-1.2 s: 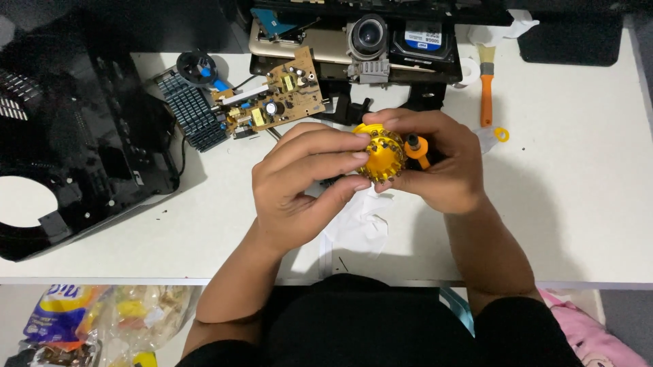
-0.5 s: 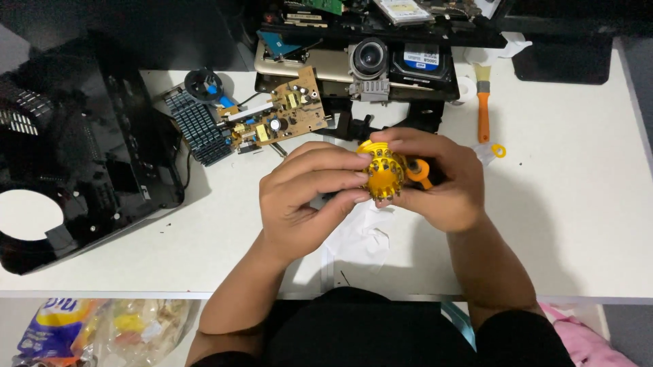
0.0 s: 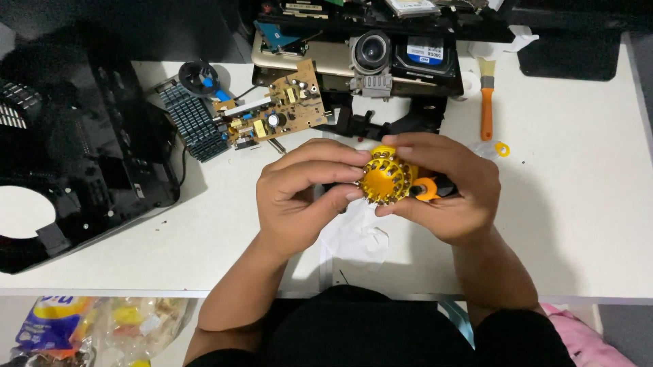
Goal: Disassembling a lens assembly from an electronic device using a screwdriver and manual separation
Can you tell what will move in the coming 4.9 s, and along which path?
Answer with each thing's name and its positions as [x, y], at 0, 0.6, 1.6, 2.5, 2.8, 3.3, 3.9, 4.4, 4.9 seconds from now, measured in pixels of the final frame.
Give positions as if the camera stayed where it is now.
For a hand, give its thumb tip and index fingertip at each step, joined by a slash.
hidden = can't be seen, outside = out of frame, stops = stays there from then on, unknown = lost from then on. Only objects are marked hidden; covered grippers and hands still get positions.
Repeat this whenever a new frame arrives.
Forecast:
yellow screwdriver bit holder: [386, 176] [381, 173] [378, 172] [392, 187] [392, 188] [386, 185] [380, 190] [377, 179] [377, 174]
orange and black screwdriver handle: [425, 189] [422, 180] [412, 195] [441, 201] [441, 193] [429, 182] [416, 169] [411, 161] [415, 163]
left hand: [362, 189]/[360, 174] [358, 195]/[359, 180] [386, 208]/[371, 193] [384, 220]/[362, 162] [379, 217]/[349, 154] [370, 208]/[345, 156] [368, 212]/[352, 170] [375, 212]/[354, 178] [364, 203]/[357, 208]
right hand: [374, 214]/[403, 151] [377, 193]/[400, 153] [374, 197]/[415, 152] [400, 233]/[436, 167] [408, 228]/[429, 162] [405, 217]/[410, 157] [418, 201]/[388, 164] [406, 174]/[382, 151] [408, 176]/[385, 145]

